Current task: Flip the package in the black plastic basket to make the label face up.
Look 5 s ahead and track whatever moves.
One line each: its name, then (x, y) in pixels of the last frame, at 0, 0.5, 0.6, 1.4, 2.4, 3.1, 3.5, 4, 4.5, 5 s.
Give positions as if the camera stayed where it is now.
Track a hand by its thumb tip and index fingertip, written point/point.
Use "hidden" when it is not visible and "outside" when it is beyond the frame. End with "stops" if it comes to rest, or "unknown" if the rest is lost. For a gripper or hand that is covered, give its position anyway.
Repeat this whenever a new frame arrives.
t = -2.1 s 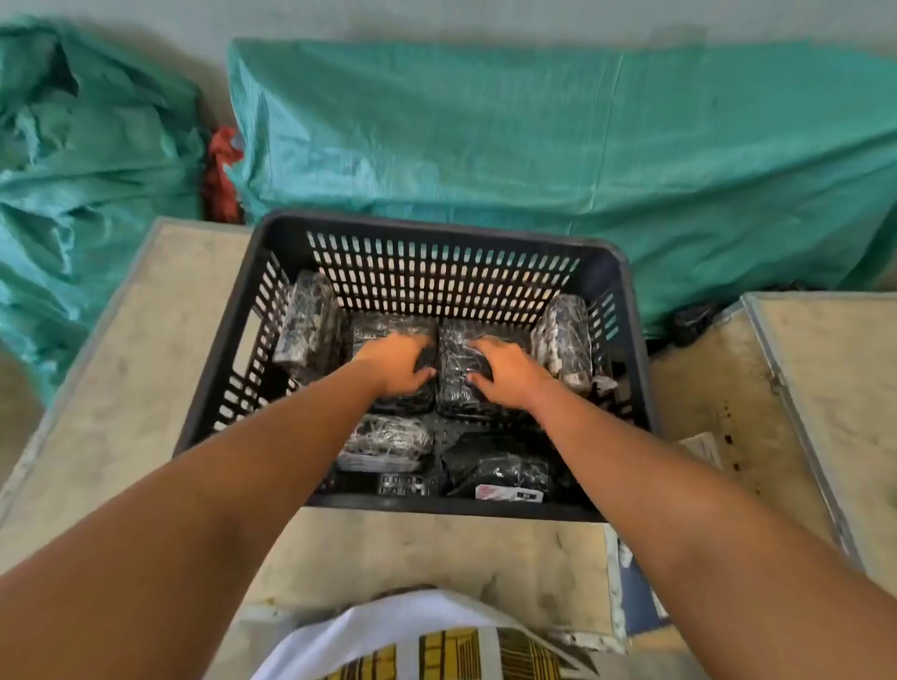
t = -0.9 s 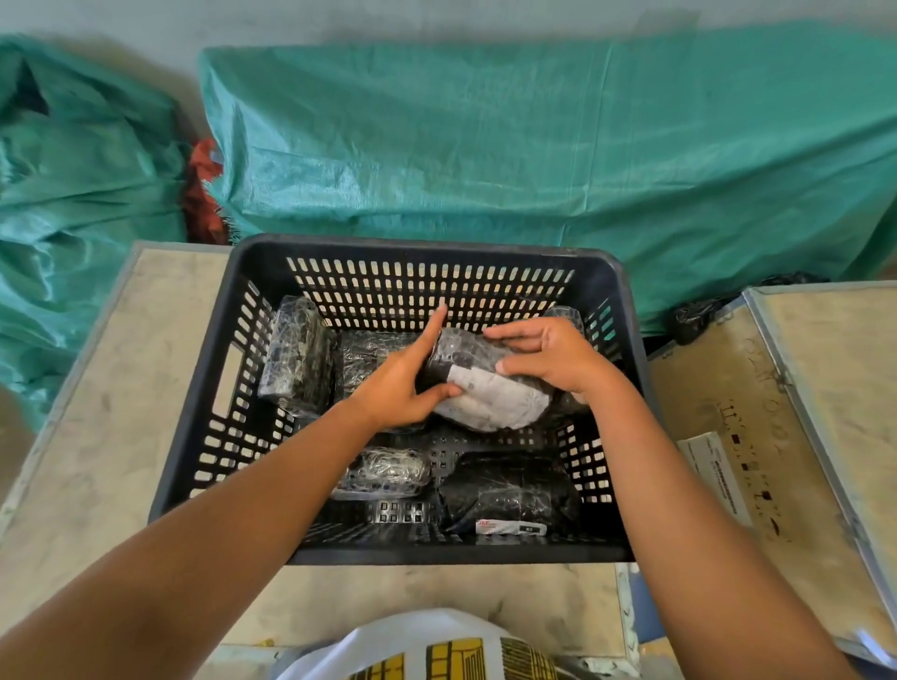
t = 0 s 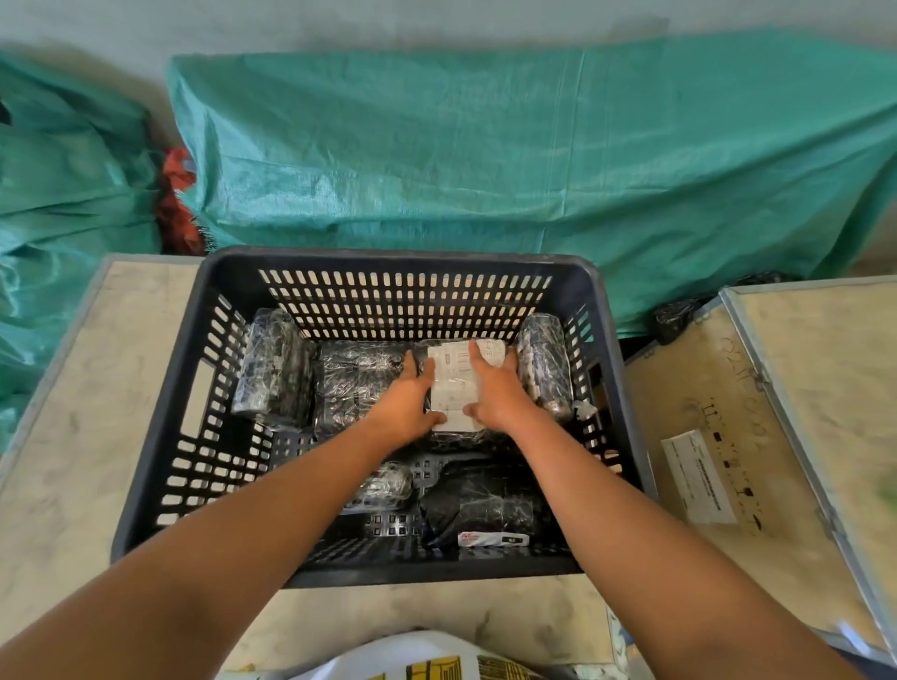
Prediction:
black plastic-wrapped package with white label: (462, 388) (456, 387) (456, 422) (456, 422) (456, 422) (456, 422) (456, 422) hidden hidden hidden
black plastic-wrapped package with white label: (545, 365) (545, 365) (545, 366) (524, 363) (480, 359) (467, 379) (471, 408) stops
larger black package with red-printed label: (485, 510) (485, 510) (485, 510) (485, 510) (485, 510) (485, 510) (485, 510) (490, 493) (483, 453) (489, 358)
left hand: (438, 423)/(429, 354) (436, 422)/(430, 369) (436, 420)/(430, 368) (481, 427)/(471, 340) (449, 349)/(457, 299) (446, 389)/(447, 337) (459, 402)/(464, 359) (460, 530)/(482, 461) (446, 445)/(475, 393) (434, 305)/(413, 216)
right hand: (468, 413)/(472, 339) (475, 343)/(475, 320) (497, 340)/(510, 311) (520, 343)/(539, 293) (488, 381)/(509, 309) (472, 425)/(490, 346) (499, 450)/(479, 406) (509, 497)/(487, 472) (535, 419)/(526, 388) (531, 377)/(547, 317)

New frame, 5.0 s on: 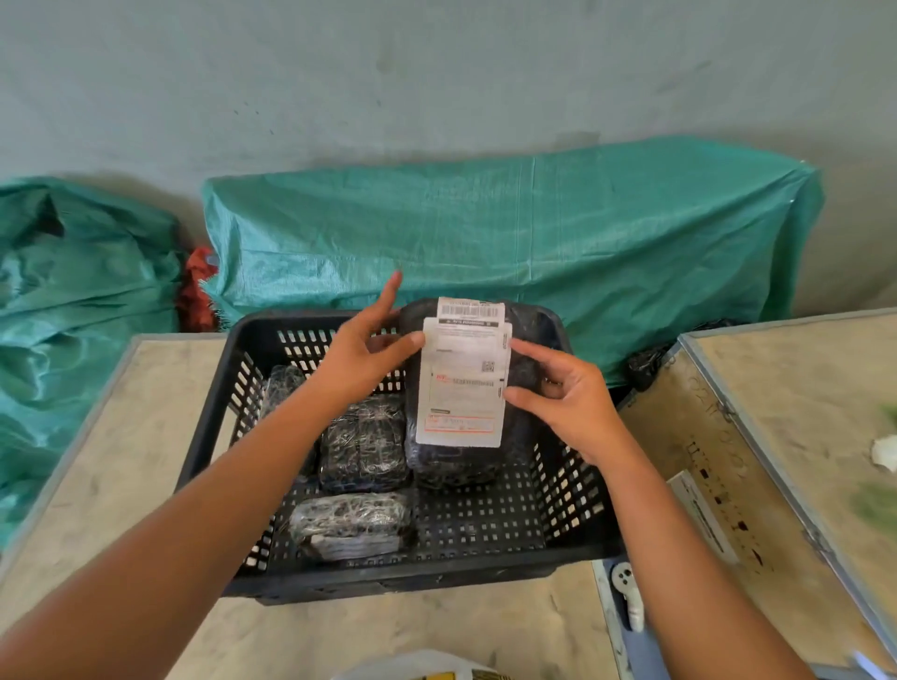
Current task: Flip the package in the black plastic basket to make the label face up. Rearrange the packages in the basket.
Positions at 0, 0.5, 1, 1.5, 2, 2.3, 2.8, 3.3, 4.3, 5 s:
larger black package with red-printed label: (469, 381) (453, 394) (454, 401) stops
black plastic-wrapped package with white label: (364, 440) (364, 440) (364, 440) (364, 440) (360, 439) (357, 435) (329, 431) (312, 404) (321, 384) (343, 425)
black plastic-wrapped package with white label: (282, 397) (282, 397) (282, 397) (282, 397) (256, 419) (258, 416) (258, 419) (247, 423) (270, 423) (270, 423)
left hand: (422, 339)/(403, 274) (445, 416)/(421, 351) (446, 414)/(429, 365) (311, 400)/(300, 356) (240, 446)/(224, 393) (225, 446)/(223, 388) (221, 453)/(226, 392) (242, 433)/(238, 380) (309, 395)/(302, 345) (335, 461)/(336, 400)
right hand: (504, 395)/(511, 343) (476, 405)/(479, 353) (455, 441)/(485, 370) (381, 406)/(393, 359) (361, 493)/(338, 430) (377, 488)/(338, 427) (349, 465)/(325, 421) (345, 386)/(322, 352) (348, 408)/(372, 335) (360, 444)/(385, 393)

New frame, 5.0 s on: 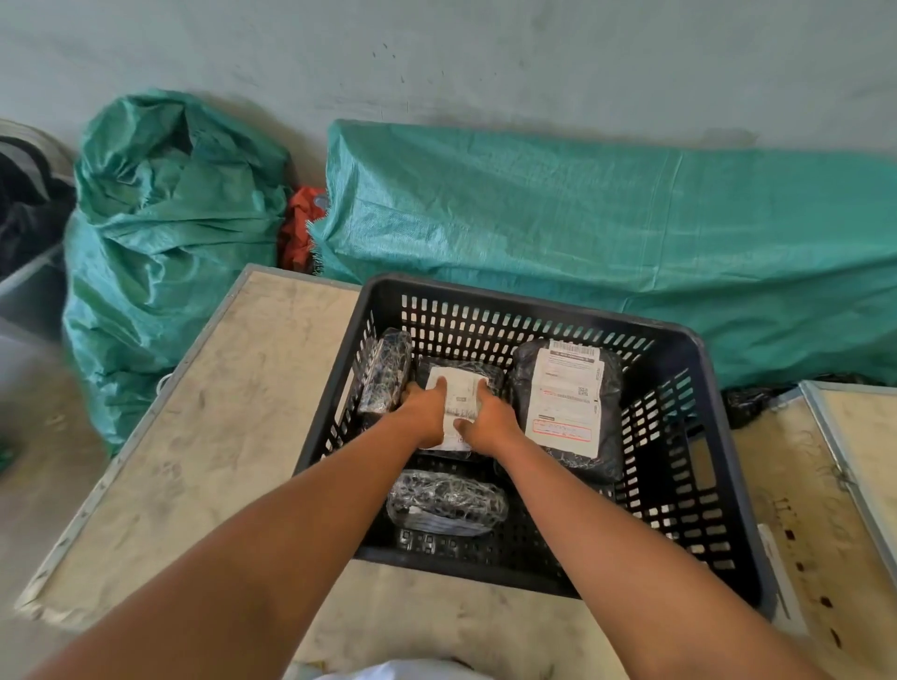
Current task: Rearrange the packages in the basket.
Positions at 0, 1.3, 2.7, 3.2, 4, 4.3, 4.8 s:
black plastic-wrapped package with white label: (457, 407) (430, 454) (430, 454) (430, 454) (430, 454) (430, 454) hidden
black plastic-wrapped package with white label: (384, 376) (366, 377) (437, 364) (450, 387) (454, 406) (446, 431) (425, 459)
left hand: (432, 436)/(438, 374) (350, 409)/(339, 351) (432, 339)/(450, 310) (439, 376)/(442, 337) (440, 417)/(443, 369) (462, 397)/(471, 356) (401, 517)/(450, 464)
right hand: (457, 424)/(487, 377) (369, 385)/(390, 348) (546, 302)/(531, 274) (459, 414)/(499, 342) (466, 447)/(497, 387) (489, 435)/(489, 403) (472, 528)/(466, 487)

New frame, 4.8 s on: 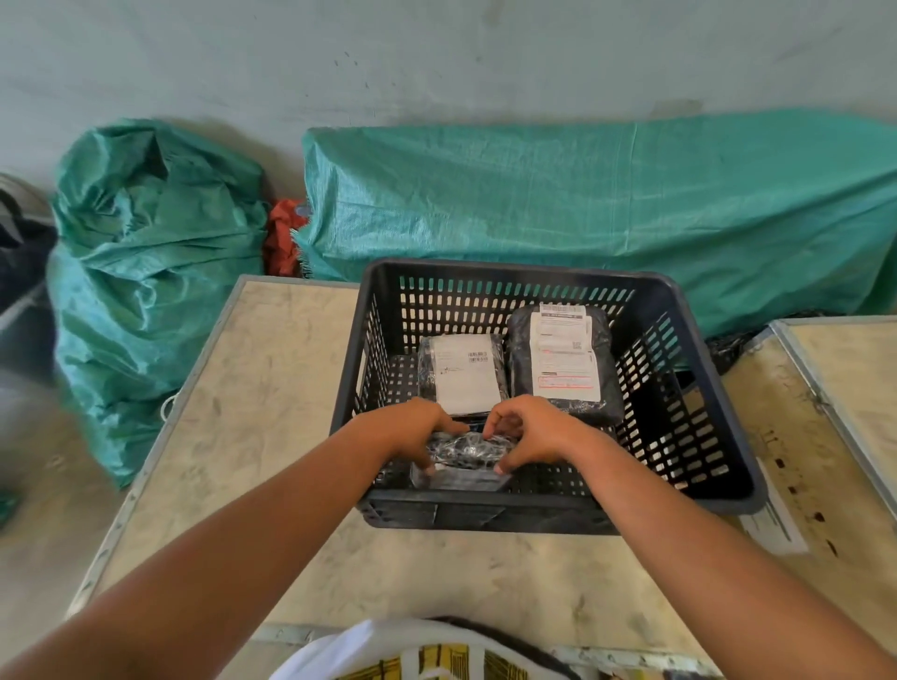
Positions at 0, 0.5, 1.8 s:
black plastic-wrapped package with white label: (467, 458) (491, 412) (462, 358)
left hand: (427, 477)/(465, 426) (471, 406)/(482, 354) (454, 397)/(439, 319)
right hand: (494, 476)/(483, 441) (524, 395)/(520, 367) (474, 364)/(495, 309)

